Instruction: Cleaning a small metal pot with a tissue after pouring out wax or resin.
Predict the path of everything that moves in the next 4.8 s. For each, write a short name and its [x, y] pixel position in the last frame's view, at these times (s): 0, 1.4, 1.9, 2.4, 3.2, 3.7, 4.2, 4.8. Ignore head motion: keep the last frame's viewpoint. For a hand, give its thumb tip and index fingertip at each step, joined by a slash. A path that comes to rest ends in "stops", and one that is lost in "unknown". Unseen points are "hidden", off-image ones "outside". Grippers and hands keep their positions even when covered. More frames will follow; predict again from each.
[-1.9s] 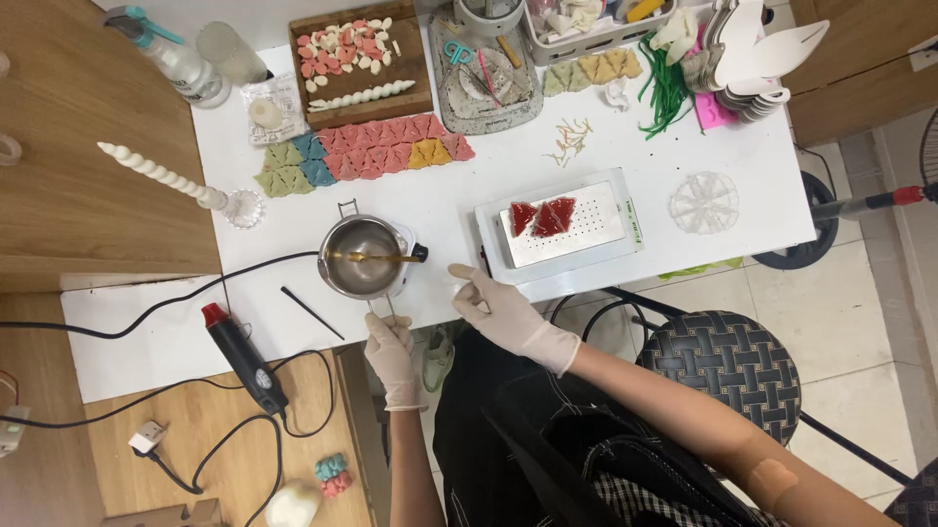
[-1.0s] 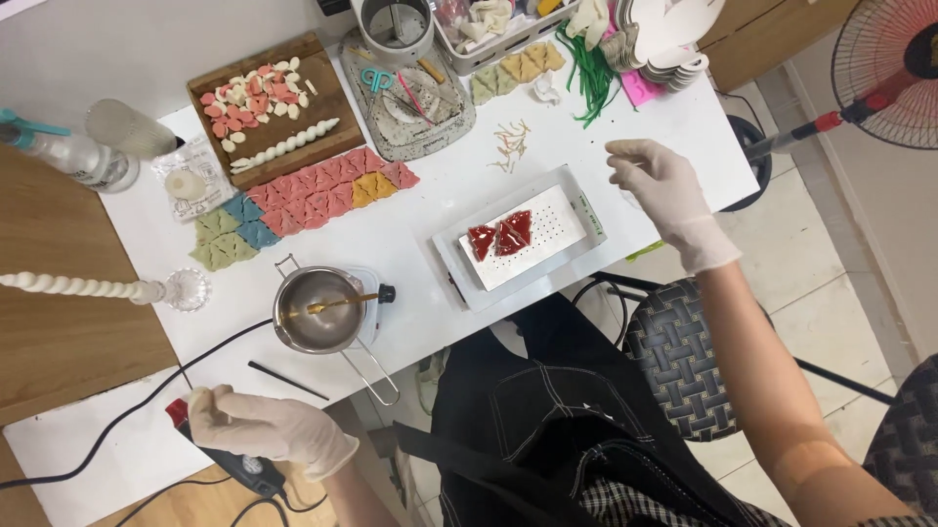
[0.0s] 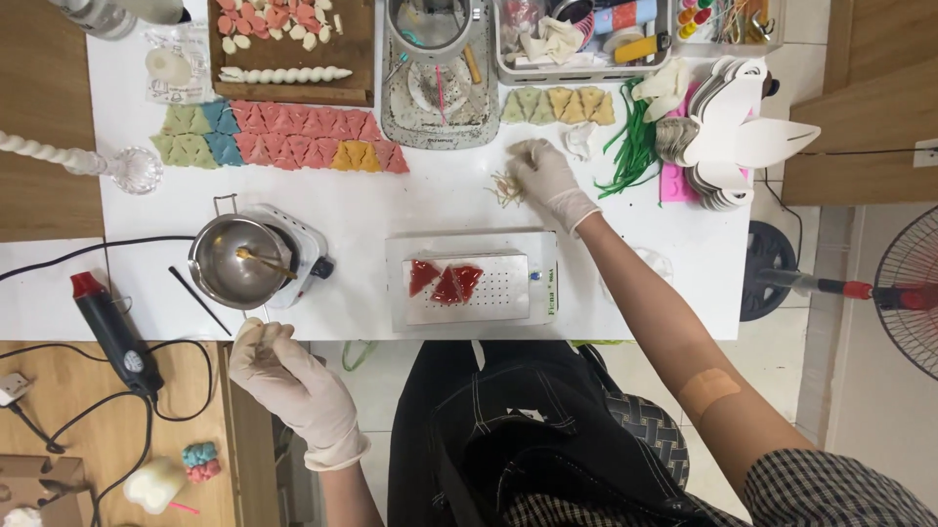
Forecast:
pile of short wick trimmings: [507, 184] [517, 178] [517, 178] [507, 172] [488, 135] [446, 78] [455, 87] [455, 87]
left hand: [281, 342]/[257, 329] [266, 373]/[238, 370] [284, 345]/[256, 339] [297, 340]/[273, 332] [338, 286]/[319, 269] [339, 290]/[321, 275] [350, 281]/[337, 268] [358, 287]/[342, 270]
right hand: [511, 163]/[512, 153] [474, 42]/[495, 34] [516, 132]/[516, 115] [499, 190]/[511, 157] [478, 152]/[485, 151] [448, 81]/[448, 63] [519, 167]/[505, 152] [517, 199]/[519, 191]

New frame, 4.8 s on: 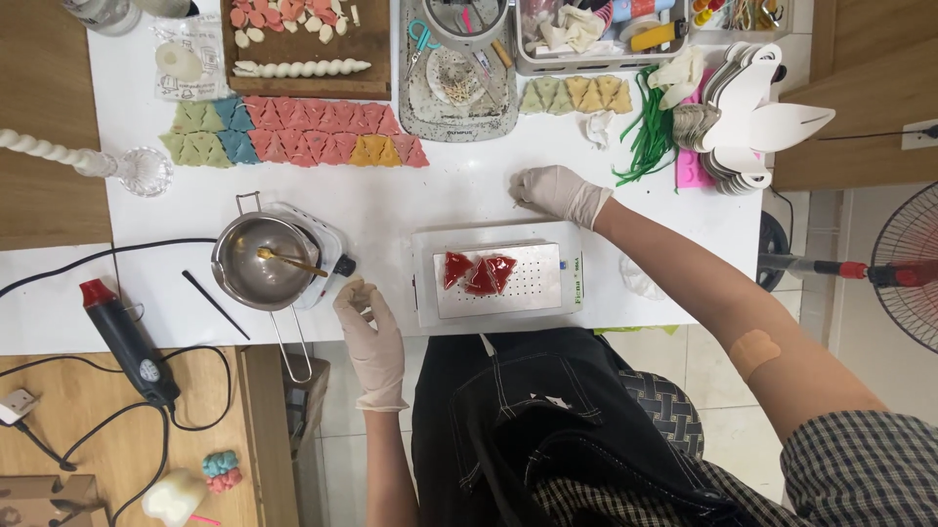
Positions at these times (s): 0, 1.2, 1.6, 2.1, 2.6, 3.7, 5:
white tissue: [598, 129] [598, 140] [677, 89] [656, 34] [529, 95] [404, 159] [620, 35]
left hand: [376, 297]/[360, 282] [385, 289]/[371, 273] [389, 291]/[373, 274] [385, 308]/[364, 291] [435, 207]/[412, 176] [399, 187]/[386, 162] [375, 248]/[366, 217]
right hand: [521, 201]/[523, 193] [594, 161]/[602, 131] [664, 97]/[669, 87] [660, 45]/[670, 29] [541, 126]/[552, 110] [472, 91]/[480, 79] [621, 42]/[627, 18]

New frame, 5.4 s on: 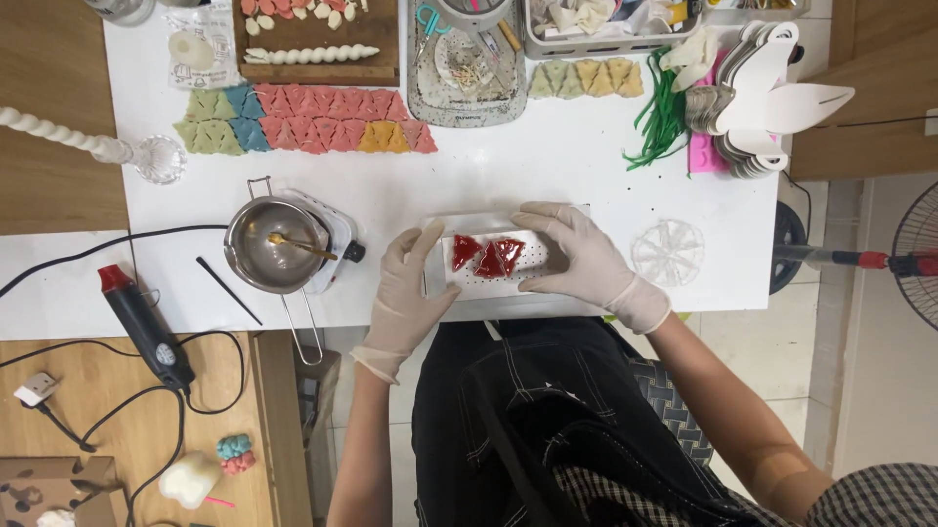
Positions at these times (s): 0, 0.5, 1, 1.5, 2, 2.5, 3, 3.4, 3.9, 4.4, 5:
red triangular wax piece: [507, 252] [507, 252] [507, 252] [507, 252] [507, 252] [512, 244] [552, 206] [579, 145] [555, 129] [551, 120] [551, 108]
left hand: [457, 292]/[436, 225] [452, 297]/[449, 271] [453, 305]/[447, 277] [454, 303]/[443, 271] [453, 302]/[441, 270] [458, 302]/[445, 270] [458, 302]/[446, 270] [454, 287]/[435, 251] stops
right hand: [524, 289]/[517, 220] [473, 284]/[473, 253] [479, 280]/[488, 267] [471, 279]/[470, 254] [514, 281]/[512, 216] [508, 275]/[508, 215] [543, 239]/[555, 171] [575, 174]/[586, 113] [552, 149]/[561, 103] [549, 140]/[567, 93] [548, 135]/[576, 86]

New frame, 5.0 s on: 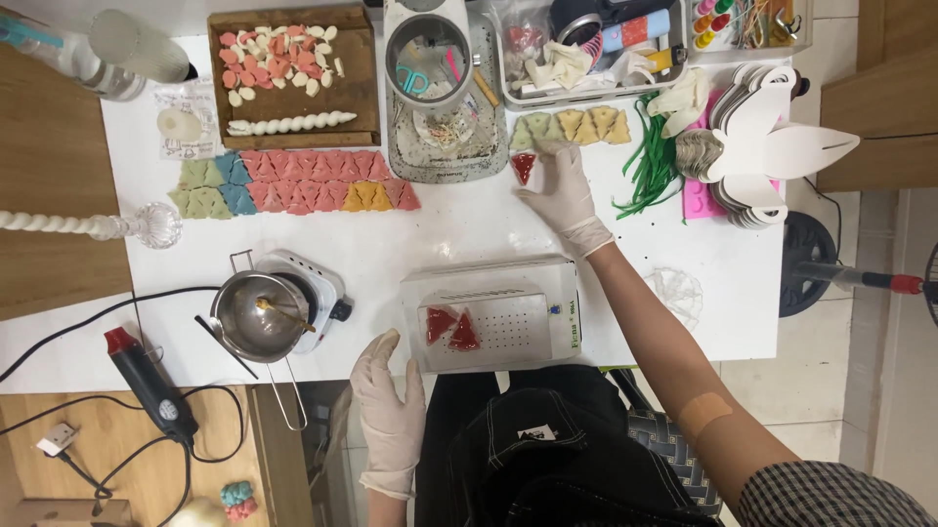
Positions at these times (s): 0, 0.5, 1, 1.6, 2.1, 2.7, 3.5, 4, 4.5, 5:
red triangular wax piece: [463, 334] [463, 334] [462, 331] [470, 320] [550, 232] [551, 174] [544, 161] [542, 162] [551, 147] [551, 147]
red triangular wax piece: [438, 322] [438, 322] [438, 322] [438, 322] [438, 322] [438, 322] [438, 322] [438, 322] [438, 322] [451, 298]
left hand: [414, 367]/[391, 335] [394, 352]/[377, 331] [394, 356]/[378, 335] [393, 361]/[376, 338] [388, 355]/[366, 331] [383, 356]/[358, 333] [387, 353]/[361, 328] [387, 354]/[362, 332] [394, 350]/[371, 328] [396, 349]/[372, 328]
right hand: [517, 191]/[540, 144] [478, 373]/[470, 311] [460, 361]/[457, 311] [468, 352]/[469, 302] [546, 259]/[554, 212] [545, 192]/[558, 155] [542, 183]/[549, 145] [542, 183]/[550, 150] [514, 254]/[528, 201] [431, 335]/[453, 293]

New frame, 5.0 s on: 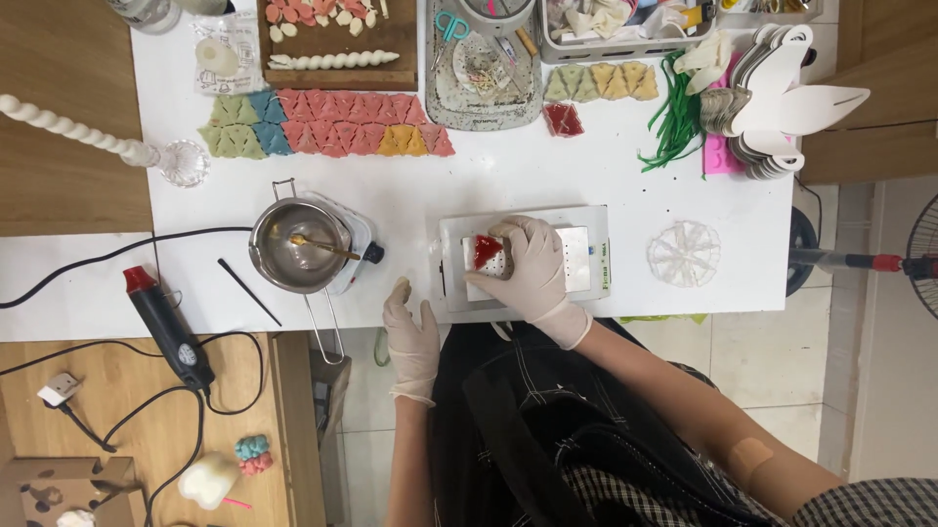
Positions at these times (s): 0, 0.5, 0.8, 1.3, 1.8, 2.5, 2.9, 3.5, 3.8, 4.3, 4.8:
red triangular wax piece: [485, 249] [497, 241] [523, 223] [608, 160] [624, 128] [609, 106] [606, 97] [607, 91] [591, 85] stops
left hand: [425, 304]/[404, 281] [420, 312]/[400, 288] [422, 314]/[403, 289] [428, 311]/[409, 287] [433, 314]/[410, 291] [437, 315]/[414, 296] [437, 318]/[415, 297] [438, 321]/[416, 300] [439, 319]/[416, 299] [440, 310]/[421, 294] [433, 313]/[425, 299]
right hand: [470, 277]/[494, 233] [483, 268]/[505, 228] [505, 248]/[532, 208] [581, 189]/[617, 151] [596, 158]/[629, 122] [581, 145]/[615, 98] [582, 140]/[608, 107] [580, 140]/[604, 104] [580, 141]/[607, 105] [618, 134]/[628, 113] [583, 128]/[584, 114]

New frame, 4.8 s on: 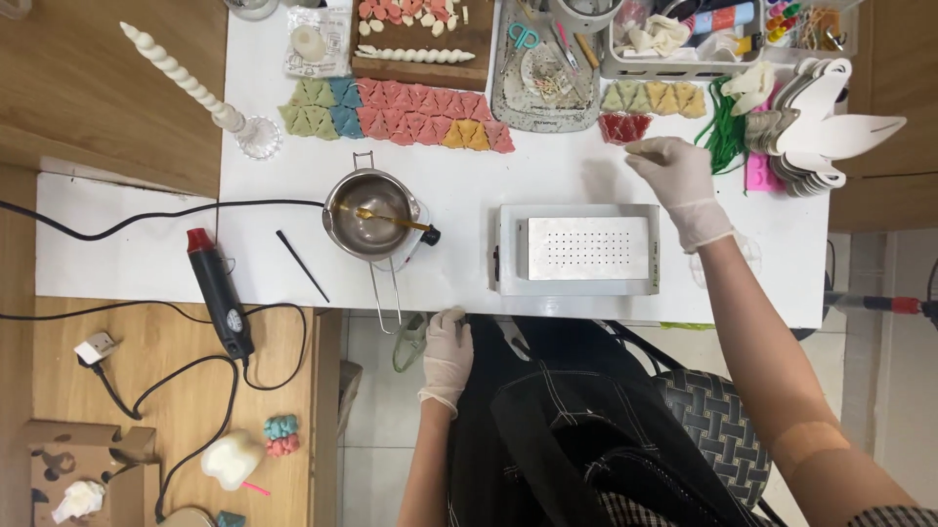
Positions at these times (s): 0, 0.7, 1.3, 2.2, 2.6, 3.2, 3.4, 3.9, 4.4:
small steel melting pot: [369, 214] [369, 214] [369, 214] [369, 214] [369, 214] [384, 218] [387, 218] [416, 215] [416, 215]
small gold spoon: [390, 220] [390, 220] [390, 220] [395, 223] [386, 225] [413, 218] [409, 214] [435, 227] [440, 220]
left hand: [467, 327]/[460, 312] [447, 356]/[438, 345] [463, 357]/[451, 342] [428, 352]/[415, 343] [405, 346]/[395, 338] [411, 282]/[438, 279] [415, 283]/[438, 276] [415, 271]/[376, 252] [451, 261]/[446, 243]
right hand: [630, 161]/[631, 149] [541, 157]/[536, 142] [527, 169]/[534, 164] [411, 211]/[414, 205] [396, 213]/[414, 200] [448, 226]/[464, 224] [445, 233]/[465, 236] [471, 234]/[491, 246] [766, 89]/[773, 81]

